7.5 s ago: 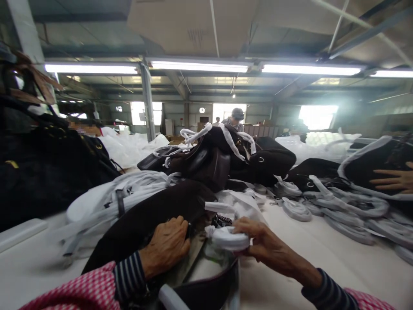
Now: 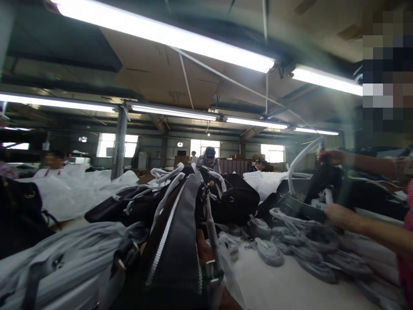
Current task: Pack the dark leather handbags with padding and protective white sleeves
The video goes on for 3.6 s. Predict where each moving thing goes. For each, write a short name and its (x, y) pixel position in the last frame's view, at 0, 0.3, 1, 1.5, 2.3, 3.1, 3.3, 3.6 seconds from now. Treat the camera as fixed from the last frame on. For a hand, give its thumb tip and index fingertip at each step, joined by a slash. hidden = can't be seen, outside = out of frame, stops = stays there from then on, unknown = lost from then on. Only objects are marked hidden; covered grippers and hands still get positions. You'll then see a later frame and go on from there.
dark leather handbag with white-wrapped handle: hidden (140, 278) (135, 307) outside outside (190, 307) (195, 275) (191, 283)

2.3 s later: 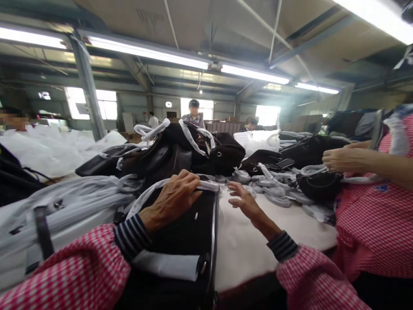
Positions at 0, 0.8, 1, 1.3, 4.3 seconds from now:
dark leather handbag with white-wrapped handle: (177, 245) (179, 224) (182, 207) (178, 211) (162, 223)
left hand: (201, 193)/(202, 188) (193, 190)/(193, 189) (188, 185)/(187, 186) (185, 184)/(185, 185) (114, 245)/(169, 221)
right hand: (229, 201)/(226, 186) (216, 189)/(207, 185) (210, 179)/(202, 173) (205, 184)/(195, 180) (172, 270)/(154, 234)

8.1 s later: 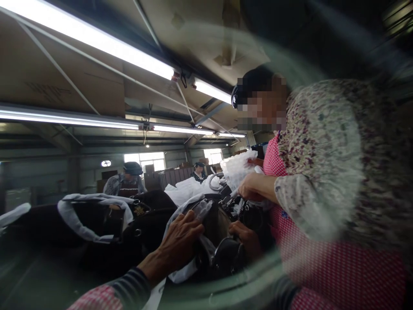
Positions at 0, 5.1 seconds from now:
dark leather handbag with white-wrapped handle: (206, 241) (215, 252)
dark leather handbag with gold charm: (100, 232) (117, 235)
right hand: (228, 223)/(226, 220) (129, 250)/(135, 219)

